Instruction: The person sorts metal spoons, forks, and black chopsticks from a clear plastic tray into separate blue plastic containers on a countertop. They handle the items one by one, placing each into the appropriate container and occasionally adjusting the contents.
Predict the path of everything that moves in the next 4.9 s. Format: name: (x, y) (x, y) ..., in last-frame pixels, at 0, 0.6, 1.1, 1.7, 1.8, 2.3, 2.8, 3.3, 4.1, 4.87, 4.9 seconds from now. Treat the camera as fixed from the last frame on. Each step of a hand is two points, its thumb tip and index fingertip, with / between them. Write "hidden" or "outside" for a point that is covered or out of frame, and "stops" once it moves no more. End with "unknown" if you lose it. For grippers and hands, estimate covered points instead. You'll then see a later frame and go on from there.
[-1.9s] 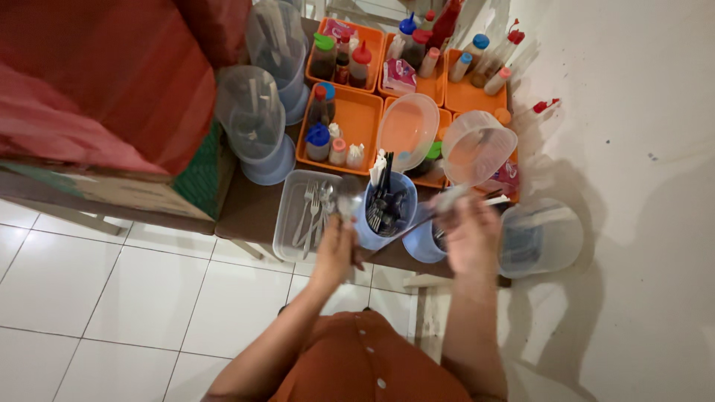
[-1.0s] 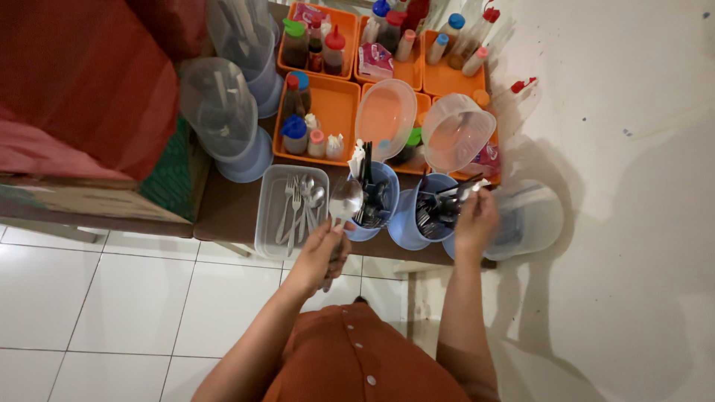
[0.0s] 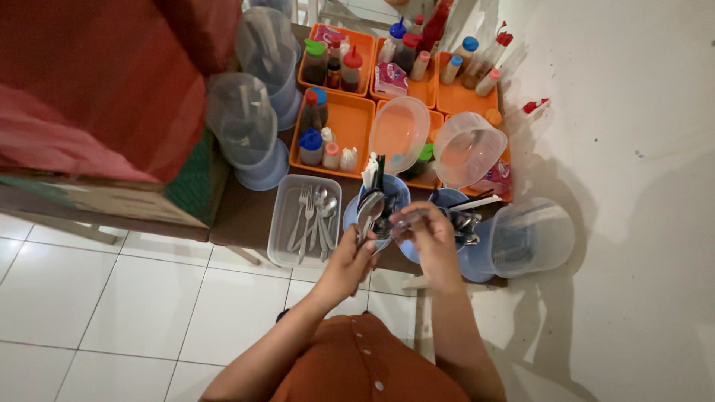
bunch of metal spoons and forks: (364, 227) (325, 216) (332, 220) (335, 228) (333, 223) (339, 228) (322, 219) (336, 225) (333, 225) (384, 231) (386, 232)
metal fork: (404, 221) (461, 200) (426, 194) hidden hidden hidden hidden hidden hidden hidden hidden
metal spoon: hidden hidden hidden hidden (368, 208) (378, 220) (460, 191) (413, 205) hidden hidden hidden
metal spoon: hidden hidden hidden hidden hidden hidden hidden hidden (377, 227) (472, 218) (470, 217)
left hand: (372, 246)/(372, 241) (333, 221)/(333, 220) (331, 228)/(346, 229) (343, 235)/(344, 234) (346, 234)/(345, 228) (347, 239)/(353, 233) (327, 227)/(326, 221) (336, 235)/(343, 231) (343, 238)/(344, 233) (378, 245)/(389, 243) (379, 245)/(390, 243)
right hand: (412, 212)/(405, 207) (469, 202)/(462, 196) (429, 191)/(431, 189) (400, 200)/(412, 191) (399, 201)/(391, 194) (398, 203)/(390, 211) (490, 183)/(487, 183) (406, 197)/(409, 195) (394, 204)/(384, 207) (480, 210)/(482, 210) (475, 209)/(479, 209)

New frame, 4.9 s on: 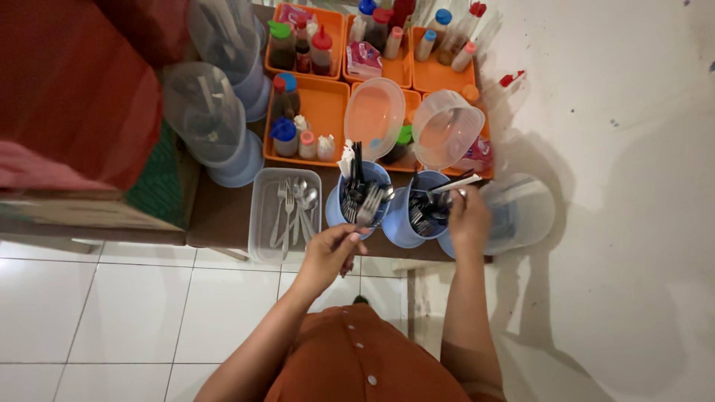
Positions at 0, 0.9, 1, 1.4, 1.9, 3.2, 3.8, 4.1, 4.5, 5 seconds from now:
metal fork: hidden (417, 225) (476, 216) (459, 224) hidden hidden hidden hidden hidden hidden
clear plastic dome lid: (447, 130) (447, 130) (447, 130) (447, 130) (447, 130) (444, 131) (450, 178) (446, 184) stops
left hand: (356, 236)/(367, 232) (370, 245)/(369, 220) (357, 240)/(359, 219) (345, 234)/(351, 229) (367, 236)/(371, 225) (419, 178)/(419, 143) (420, 225)/(416, 207) (424, 228)/(414, 222) (419, 226)/(411, 221) (417, 225)/(411, 222)
right hand: (454, 189)/(457, 188) (438, 216)/(433, 220) (491, 217)/(489, 219) (468, 231)/(468, 234) (438, 229)/(443, 230) (452, 148)/(457, 141) (471, 210)/(467, 202) (459, 219)/(461, 210) (455, 215)/(458, 204) (458, 206)/(454, 201)

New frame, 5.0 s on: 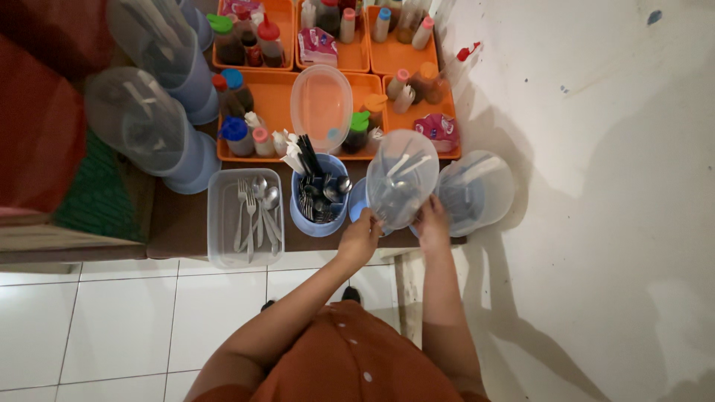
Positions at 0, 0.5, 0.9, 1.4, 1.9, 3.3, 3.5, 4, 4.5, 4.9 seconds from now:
clear plastic dome lid: (322, 107) (322, 107) (322, 107) (309, 107) (328, 165) (332, 177) (333, 177) (335, 179) (339, 188) (339, 188)
clear rectangular plastic tray: (246, 217) (246, 217) (246, 217) (246, 217) (246, 217) (246, 217) (246, 217) (246, 217) (253, 219) (259, 226)
left hand: (380, 224)/(374, 221) (376, 226)/(366, 225) (314, 202)/(285, 186) (315, 186)/(287, 157) (314, 194)/(309, 169) (318, 224)/(295, 199) (319, 225)/(295, 198) (318, 226)/(298, 199) (260, 231)/(260, 253) (208, 223)/(188, 215)
right hand: (424, 197)/(420, 192) (423, 210)/(431, 203) (372, 149)/(381, 124) (333, 114)/(338, 91) (332, 206)/(358, 173) (350, 217)/(356, 200) (358, 210)/(357, 202) (355, 217)/(358, 220) (334, 261)/(342, 272) (284, 241)/(294, 233)

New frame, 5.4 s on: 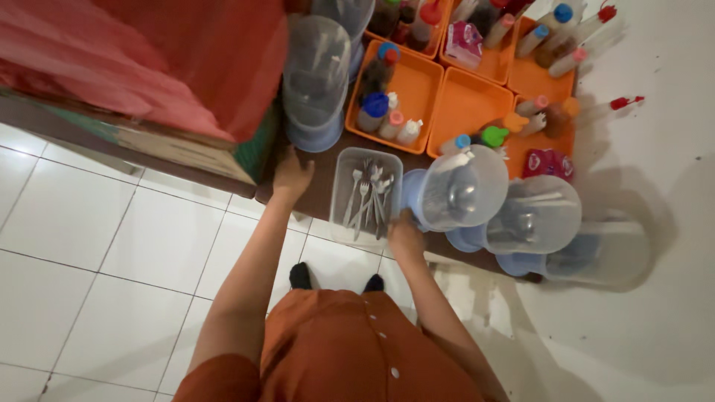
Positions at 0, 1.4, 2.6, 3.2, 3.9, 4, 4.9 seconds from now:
clear rectangular plastic tray: (365, 195) (350, 195) outside outside outside outside hidden
bunch of metal forks and spoons: (369, 198) (345, 184) (76, 293) outside outside outside (337, 213)
blue plastic cutlery holder: (315, 128) (315, 128) (315, 128) hidden hidden hidden (267, 119)
clear plastic dome lid: (316, 69) (316, 69) (316, 69) hidden hidden hidden (248, 65)
left hand: (313, 160)/(292, 141) (336, 216)/(328, 214) (33, 379)/(41, 392) outside outside outside (276, 114)/(235, 88)
right hand: (391, 216)/(402, 213) (355, 180)/(368, 155) (154, 268)/(172, 270) outside (15, 220)/(29, 217) (82, 216)/(97, 225) (332, 224)/(337, 225)

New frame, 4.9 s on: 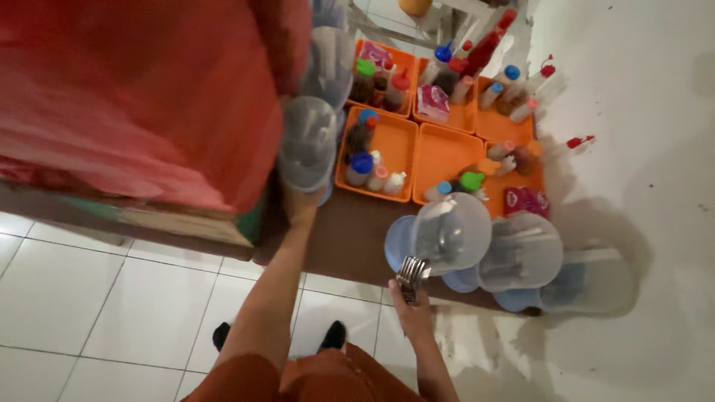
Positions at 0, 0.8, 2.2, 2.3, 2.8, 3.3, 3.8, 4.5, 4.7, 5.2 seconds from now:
bunch of metal forks and spoons: (411, 277) (374, 297) (401, 238) (366, 251) (342, 300) (346, 286) (324, 274) (310, 266) (316, 270) (326, 275)
blue plastic cutlery holder: (312, 184) (345, 246) (368, 244) stops
clear plastic dome lid: (307, 141) (371, 227) (399, 162) stops
metal spoon: hidden hidden hidden hidden hidden (360, 258) (379, 248) (413, 229) (390, 230) hidden
left hand: (327, 181)/(289, 160) (366, 256)/(337, 239) (359, 300)/(349, 269) (370, 305)/(365, 274) (343, 280)/(360, 284) (367, 275)/(367, 288) (349, 281)/(352, 281) (318, 261)/(333, 258) (329, 263)/(343, 263) (340, 272)/(352, 271)
right hand: (394, 286)/(397, 285) (369, 300)/(366, 288) (395, 251)/(405, 229) (369, 279)/(380, 259) (366, 344)/(359, 304) (384, 270)/(381, 259) (413, 245)/(385, 235) (412, 230)/(413, 231) (387, 241)/(392, 239) (354, 246)/(363, 240)

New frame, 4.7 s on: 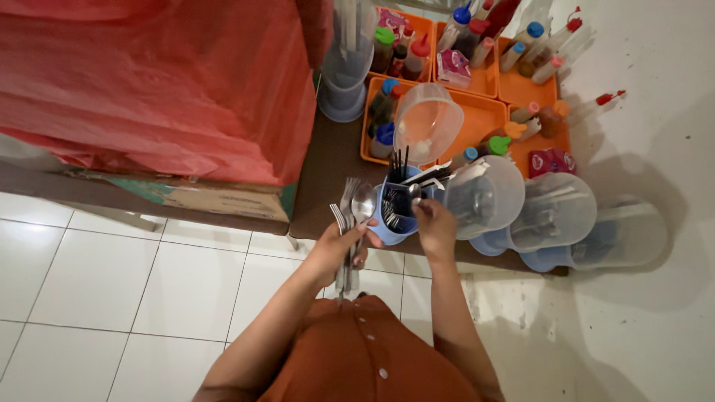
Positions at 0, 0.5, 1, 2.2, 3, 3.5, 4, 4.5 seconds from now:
bunch of metal forks and spoons: (351, 230) (360, 234) (359, 220) (346, 232) (359, 226) (332, 209) (349, 234) (354, 224)
metal spoon: (363, 205) (372, 215) (379, 199) (413, 197) hidden hidden hidden hidden
metal spoon: hidden hidden hidden hidden (389, 212) (434, 219) (421, 202) hidden
left hand: (363, 223)/(375, 224) (374, 230)/(384, 231) (366, 226)/(361, 222) (357, 223)/(369, 223) (369, 232)/(362, 224) (341, 211)/(346, 206) (360, 225)/(372, 224) (370, 229)/(375, 217)
right hand: (415, 207)/(419, 205) (386, 206)/(394, 202) (415, 192)/(399, 190) (413, 205)/(417, 200) (414, 204)/(398, 195) (478, 195)/(474, 193) (433, 205)/(433, 205) (397, 203)/(397, 204)

